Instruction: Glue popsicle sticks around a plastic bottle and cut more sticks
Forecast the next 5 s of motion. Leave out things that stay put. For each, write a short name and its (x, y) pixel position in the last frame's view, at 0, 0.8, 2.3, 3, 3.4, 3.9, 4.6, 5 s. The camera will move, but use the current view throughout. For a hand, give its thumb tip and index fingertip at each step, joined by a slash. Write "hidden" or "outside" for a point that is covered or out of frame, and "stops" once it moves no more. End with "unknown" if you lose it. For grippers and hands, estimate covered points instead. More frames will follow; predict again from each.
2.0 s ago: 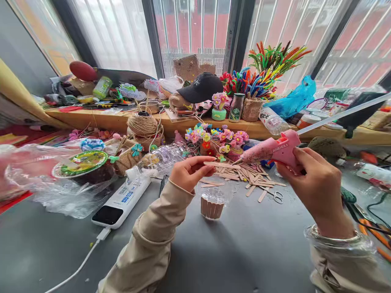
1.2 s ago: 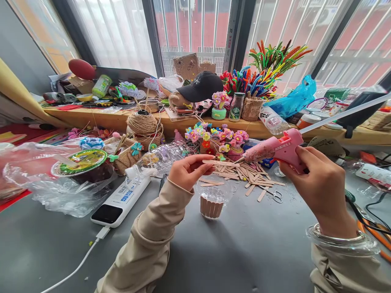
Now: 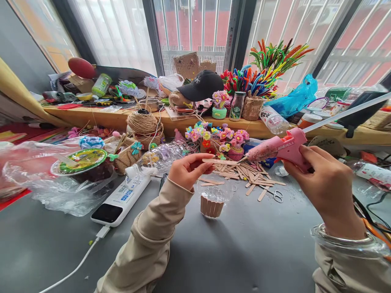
pink hot glue gun: (283, 146) (285, 146) (283, 147) (283, 148) (282, 148) (288, 147) (281, 147) (274, 150)
wooden popsicle stick: (220, 162) (221, 162) (220, 162) (220, 162) (220, 161) (222, 163) (228, 166) (230, 167)
left hand: (214, 164)/(213, 156) (214, 164)/(214, 157) (215, 164)/(214, 157) (215, 164)/(214, 156) (214, 164)/(214, 157) (215, 165)/(215, 156) (221, 168)/(222, 159) (224, 169)/(224, 160)
right hand: (284, 161)/(292, 158) (281, 161)/(294, 162) (282, 161)/(290, 161) (282, 160)/(293, 163) (282, 161)/(292, 164) (282, 158)/(296, 159) (271, 162)/(286, 165) (268, 164)/(278, 164)

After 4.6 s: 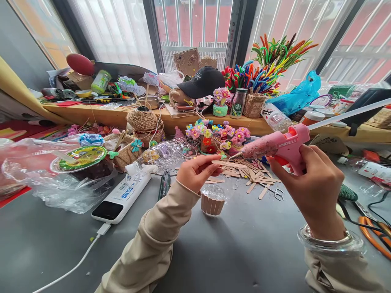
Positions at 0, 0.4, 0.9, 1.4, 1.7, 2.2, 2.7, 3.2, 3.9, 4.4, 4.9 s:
pink hot glue gun: (283, 144) (276, 147) (276, 147) (276, 147) (274, 147) (273, 147) (272, 148) (272, 147) (271, 148) (277, 146) hidden
wooden popsicle stick: (228, 164) (230, 164) (231, 164) (230, 165) (229, 164) (229, 164) (228, 165) (227, 164) (226, 164) (213, 151) (214, 152)
left hand: (221, 166)/(223, 157) (224, 166)/(225, 157) (224, 167)/(226, 157) (224, 166)/(225, 156) (223, 167)/(224, 157) (224, 167)/(225, 157) (221, 166)/(222, 156) (222, 166)/(222, 157) (220, 165)/(221, 156) (204, 153)/(204, 145) (205, 154)/(204, 145)
right hand: (273, 159)/(287, 162) (269, 161)/(280, 162) (271, 162)/(280, 161) (270, 162)/(279, 162) (268, 161)/(279, 165) (268, 161)/(276, 164) (269, 161)/(276, 161) (273, 162)/(275, 160) (271, 163)/(275, 158) (273, 157)/(284, 160) unknown

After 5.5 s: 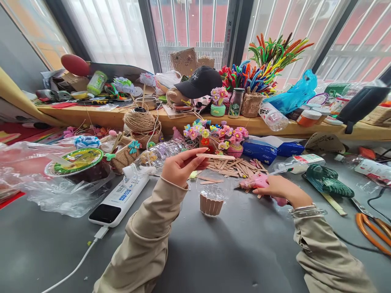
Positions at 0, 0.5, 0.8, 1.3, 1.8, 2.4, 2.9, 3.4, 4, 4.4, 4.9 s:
wooden popsicle stick: (216, 156) (227, 166) (236, 165) (225, 171) (224, 164) stops
left hand: (207, 158)/(206, 149) (214, 166)/(217, 157) (222, 173)/(227, 165) (224, 177)/(230, 166) (225, 180)/(236, 164) (225, 179)/(235, 162) (226, 179)/(237, 162) (226, 179)/(232, 166) (227, 180)/(230, 171) stops

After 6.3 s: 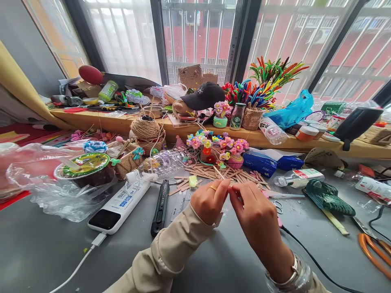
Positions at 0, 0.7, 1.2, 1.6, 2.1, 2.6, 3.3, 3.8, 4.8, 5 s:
wooden popsicle stick: (222, 177) (223, 177) (233, 171) (253, 166) (256, 167) (239, 172) (224, 198) (234, 208) (231, 220) (231, 219)
cut plastic bottle with glued sticks: (219, 218) (219, 218) (219, 218) (213, 212) (210, 209) (213, 208) (217, 207) (217, 207) (221, 214) (221, 215)
left hand: (228, 189)/(230, 182) (229, 192)/(233, 185) (226, 188)/(226, 169) (217, 221)/(200, 171) (218, 214)/(200, 181) (218, 198)/(204, 193) (226, 218)/(213, 186) (210, 212)/(208, 190) (214, 235)/(215, 202) (214, 230)/(216, 203)
right hand: (232, 191)/(232, 195) (233, 191)/(232, 193) (246, 183)/(247, 185) (269, 170)/(270, 172) (275, 170)/(276, 171) (257, 175)/(255, 175) (232, 182)/(229, 185) (248, 195)/(253, 203) (248, 210)/(256, 217) (248, 210)/(256, 217)

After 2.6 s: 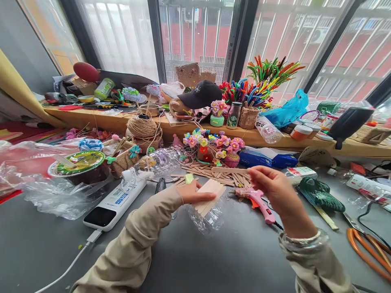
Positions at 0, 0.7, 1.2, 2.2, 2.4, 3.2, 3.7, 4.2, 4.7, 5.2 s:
wooden popsicle stick: (233, 170) (218, 196) (227, 205) (225, 216) (225, 216) (223, 217) stops
cut plastic bottle with glued sticks: (208, 205) (211, 204) (212, 204) (215, 211) stops
left hand: (213, 196)/(200, 191) (220, 214)/(207, 184) (204, 209)/(203, 188) (207, 231)/(209, 199) (207, 226)/(210, 200) (207, 227)/(210, 200) (210, 229)/(210, 200) (210, 229)/(210, 200) (209, 226)/(210, 201) (209, 223)/(210, 201)
right hand: (250, 173)/(249, 173) (226, 179)/(224, 182) (242, 192)/(247, 200) (241, 207)/(249, 214) (241, 207)/(249, 213) (239, 208)/(247, 214) stops

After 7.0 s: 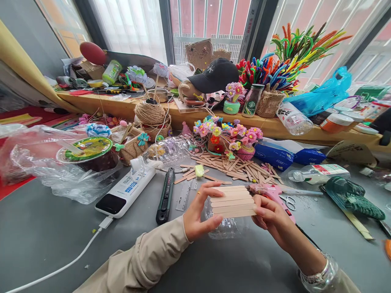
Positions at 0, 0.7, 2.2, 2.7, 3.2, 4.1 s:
wooden popsicle stick: (235, 213) (233, 214) (228, 210) stops
left hand: (221, 220)/(223, 197) (219, 214)/(222, 198) (217, 209)/(219, 196) stops
right hand: (254, 207)/(262, 216) (251, 210)/(260, 219) (232, 241)/(229, 209) (233, 237)/(230, 209) (234, 235)/(229, 210) (234, 231)/(230, 207)

